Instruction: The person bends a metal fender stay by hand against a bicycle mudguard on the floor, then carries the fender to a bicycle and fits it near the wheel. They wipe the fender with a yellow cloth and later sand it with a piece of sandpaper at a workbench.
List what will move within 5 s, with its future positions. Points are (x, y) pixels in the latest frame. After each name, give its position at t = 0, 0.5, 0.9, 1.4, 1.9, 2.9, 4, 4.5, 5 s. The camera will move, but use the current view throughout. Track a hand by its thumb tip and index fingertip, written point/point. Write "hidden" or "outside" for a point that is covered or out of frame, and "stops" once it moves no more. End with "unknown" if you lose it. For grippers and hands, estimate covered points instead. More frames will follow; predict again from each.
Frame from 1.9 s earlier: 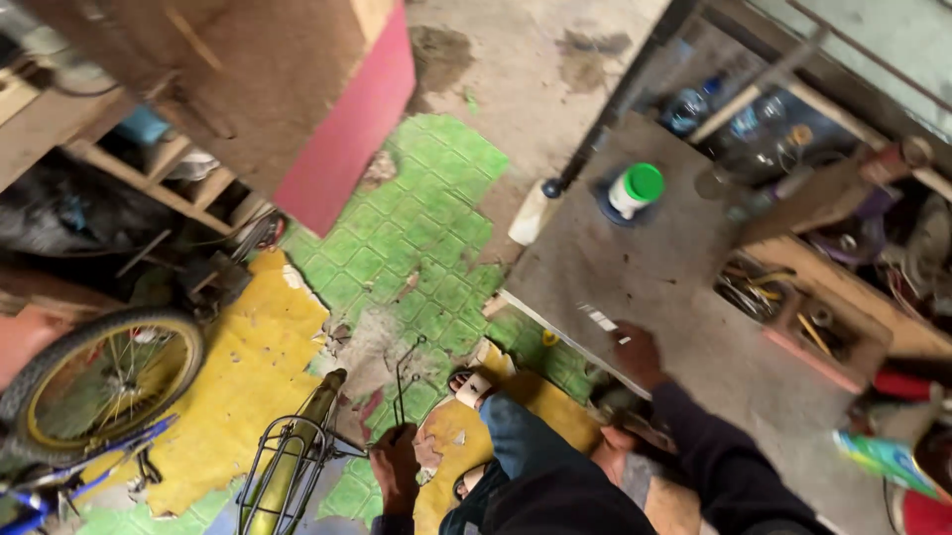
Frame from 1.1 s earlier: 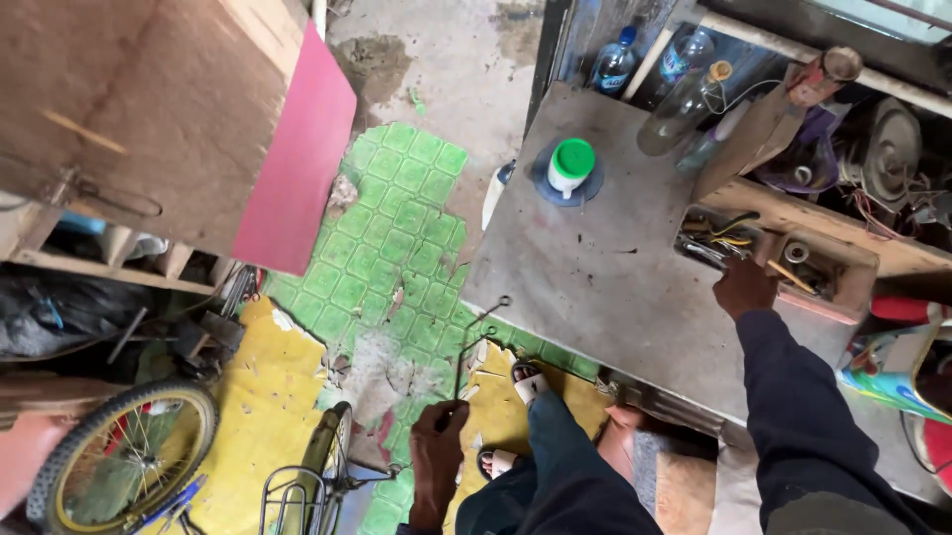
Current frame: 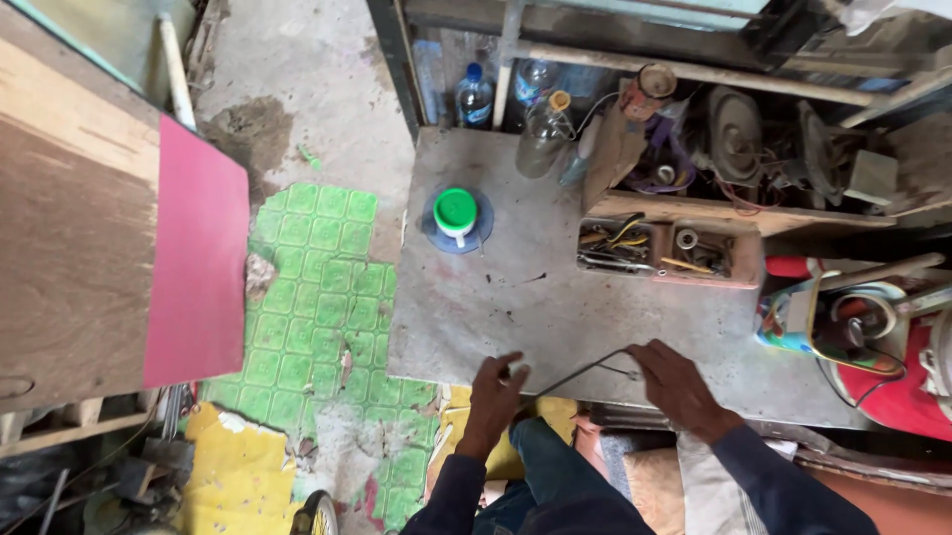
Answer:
bent metal wire fender stay: (586, 370) (646, 328) (625, 306) (639, 302) (620, 300) stops
left hand: (525, 373)/(520, 358) (540, 334)/(547, 328) (552, 292)/(568, 299) (561, 273)/(574, 275) (541, 307)/(551, 308) (475, 336)/(482, 332) (418, 357)/(415, 341) (422, 358)/(432, 349) (425, 355)/(438, 353)
right hand: (644, 367)/(631, 350) (686, 305)/(689, 308) (666, 288)/(667, 272) (685, 354)/(686, 340) (633, 321)/(630, 303) (562, 268)/(558, 268) (430, 352)/(418, 333) (448, 348)/(438, 342) (449, 344)/(443, 347)

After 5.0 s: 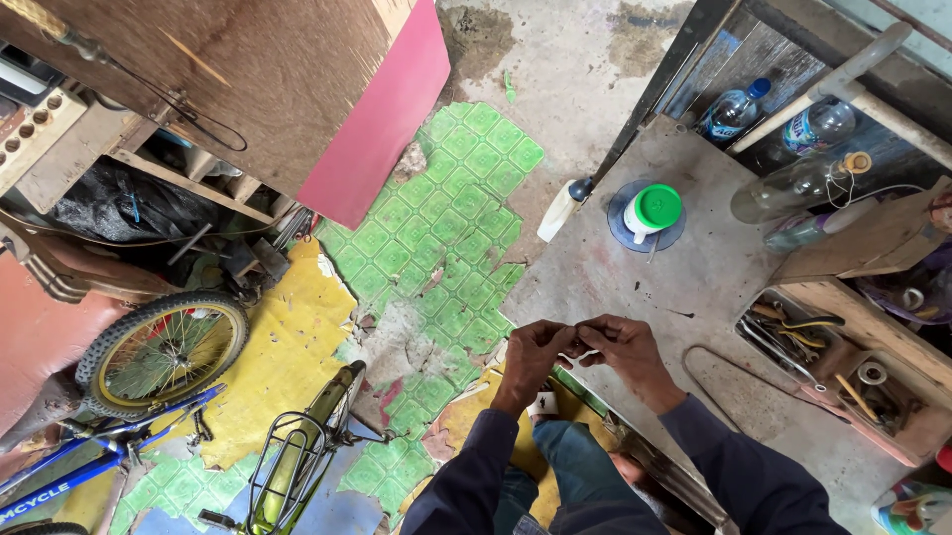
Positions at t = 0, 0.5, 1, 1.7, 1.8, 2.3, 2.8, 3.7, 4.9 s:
lime green bicycle: (297, 464) (297, 464) (297, 464) (297, 464) (297, 464) (297, 464) (297, 464) (297, 464) outside
left hand: (567, 328)/(575, 333) (575, 335)/(582, 340) (590, 361)/(582, 347) (537, 378)/(529, 368) (520, 380)/(511, 372) (391, 456)/(384, 452) outside outside outside
right hand: (586, 331)/(577, 330) (592, 340)/(583, 335) (671, 348)/(668, 344) (646, 346)/(645, 344) (588, 348)/(586, 344) (391, 397)/(387, 392) (316, 480)/(316, 473) outside outside

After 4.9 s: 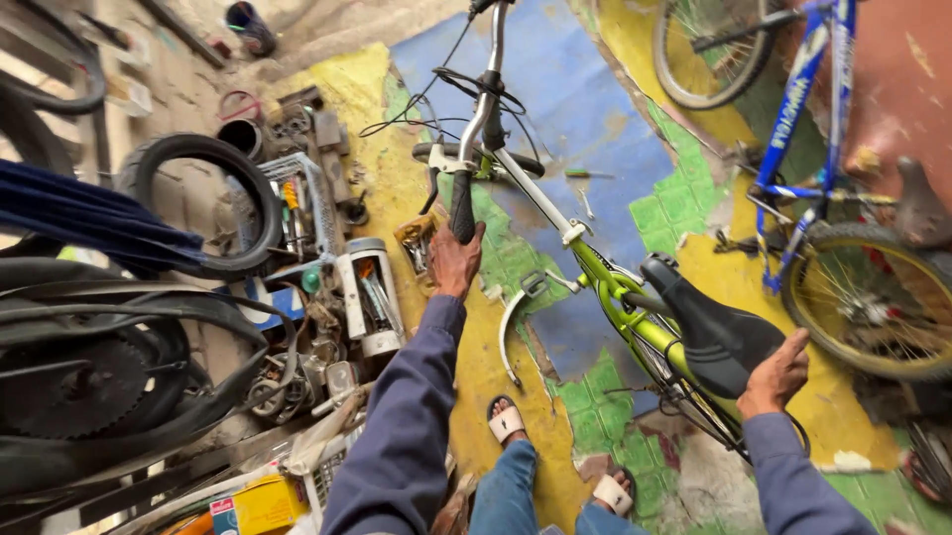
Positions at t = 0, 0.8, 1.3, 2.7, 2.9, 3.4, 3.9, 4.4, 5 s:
lime green bicycle: (607, 282) (564, 268) (550, 273) (562, 283) stops
white curved bicycle fender: (506, 327) (506, 327) (506, 327) (506, 327) (506, 327) (506, 327) (506, 327) (510, 327) (500, 357)
left hand: (483, 226)/(458, 225) (368, 202)/(349, 219) (360, 250)/(354, 264) (461, 405)/(476, 399) (456, 439)/(466, 429) (469, 473)/(470, 466) (488, 456)/(490, 452) (513, 454)/(503, 444) (515, 454)/(507, 450)
right hand: (807, 331)/(776, 343) (703, 281)/(692, 286) (674, 309)/(669, 304) (533, 407)/(530, 404) (520, 410)/(518, 408) (516, 409)/(526, 404) (497, 392)/(506, 381) (480, 379)/(491, 363) (494, 400)/(495, 393)

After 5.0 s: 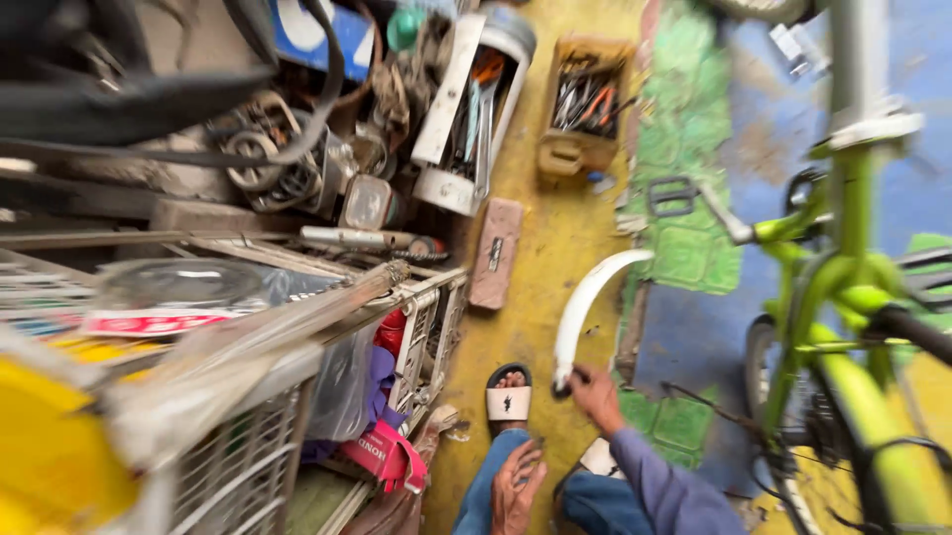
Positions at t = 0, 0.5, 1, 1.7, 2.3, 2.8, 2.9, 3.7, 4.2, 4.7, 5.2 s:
white curved bicycle fender: (583, 297) (618, 382) outside outside outside outside outside outside outside outside outside
left hand: (545, 460)/(529, 436) (697, 527)/(576, 413) outside unknown
right hand: (560, 365)/(564, 353) outside outside outside outside outside outside outside unknown

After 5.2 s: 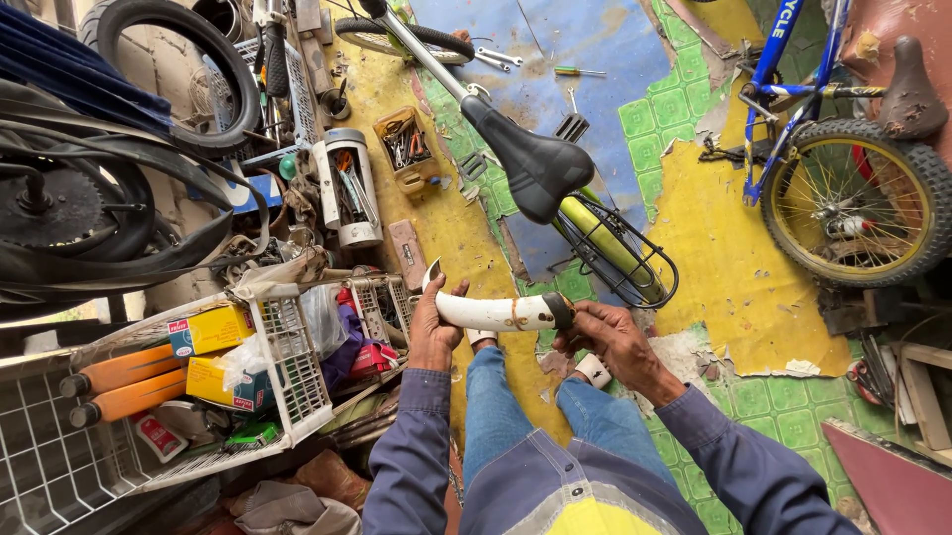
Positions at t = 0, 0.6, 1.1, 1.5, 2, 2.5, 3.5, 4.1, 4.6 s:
white curved bicycle fender: (476, 312) (484, 310) (496, 308) (510, 288) (627, 208) (803, 224) outside outside outside
left hand: (442, 275)/(441, 277) (450, 274)/(446, 276) (467, 270)/(457, 268) (523, 257)/(505, 249) (671, 264)/(635, 241) (817, 293)/(782, 258) outside (943, 37)/(893, 24) outside
right hand: (584, 313)/(559, 318) (600, 320)/(577, 322) (650, 314)/(618, 313) (688, 320)/(655, 315) (744, 347)/(727, 328) (837, 324)/(810, 305) outside outside/(951, 62) outside

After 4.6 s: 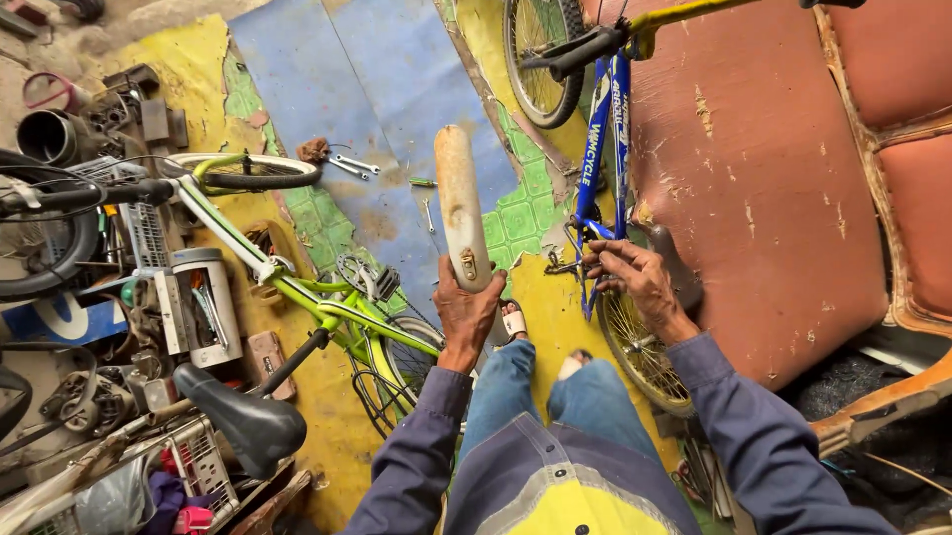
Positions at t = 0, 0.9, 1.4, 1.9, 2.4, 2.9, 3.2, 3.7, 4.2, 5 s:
white curved bicycle fender: (461, 215) (290, 227) (214, 170) (233, 54) outside outside outside outside outside outside
left hand: (501, 270)/(469, 256) (333, 202)/(290, 164) (228, 140)/(188, 100) (227, 31)/outside outside outside outside outside outside outside
right hand: (606, 253)/(591, 246) (496, 190)/(478, 194) (387, 137)/(385, 141) (338, 90)/(353, 92) outside outside outside outside outside outside

